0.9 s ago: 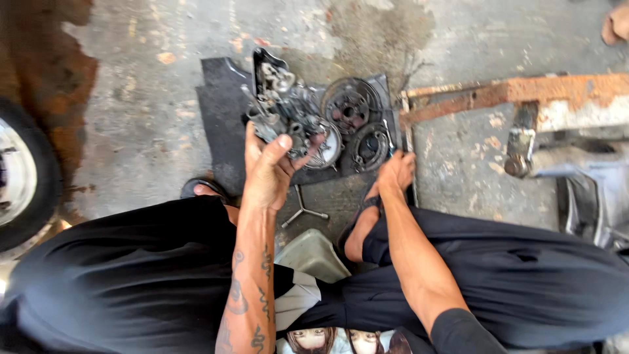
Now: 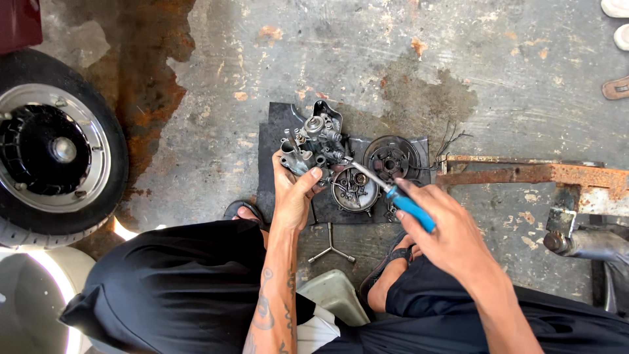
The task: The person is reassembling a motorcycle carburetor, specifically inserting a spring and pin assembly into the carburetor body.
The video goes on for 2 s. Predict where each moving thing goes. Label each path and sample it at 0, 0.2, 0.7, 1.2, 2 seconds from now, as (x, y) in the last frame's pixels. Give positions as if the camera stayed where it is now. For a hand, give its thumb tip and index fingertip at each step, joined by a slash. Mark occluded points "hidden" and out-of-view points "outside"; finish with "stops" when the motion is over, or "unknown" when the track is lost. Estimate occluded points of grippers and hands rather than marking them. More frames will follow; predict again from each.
metal carburetor body: (314, 141) (305, 145) (299, 145) (304, 146) (306, 150)
blue-handled screwdriver: (392, 193) (377, 204) (364, 212) (368, 210) (372, 216)
left hand: (318, 169)/(297, 153) (307, 176)/(284, 160) (301, 179)/(277, 159) (306, 181)/(281, 156) (313, 186)/(283, 159)
right hand: (405, 215)/(402, 184) (391, 227)/(392, 199) (379, 233)/(378, 206) (383, 232)/(382, 203) (380, 224)/(383, 212)

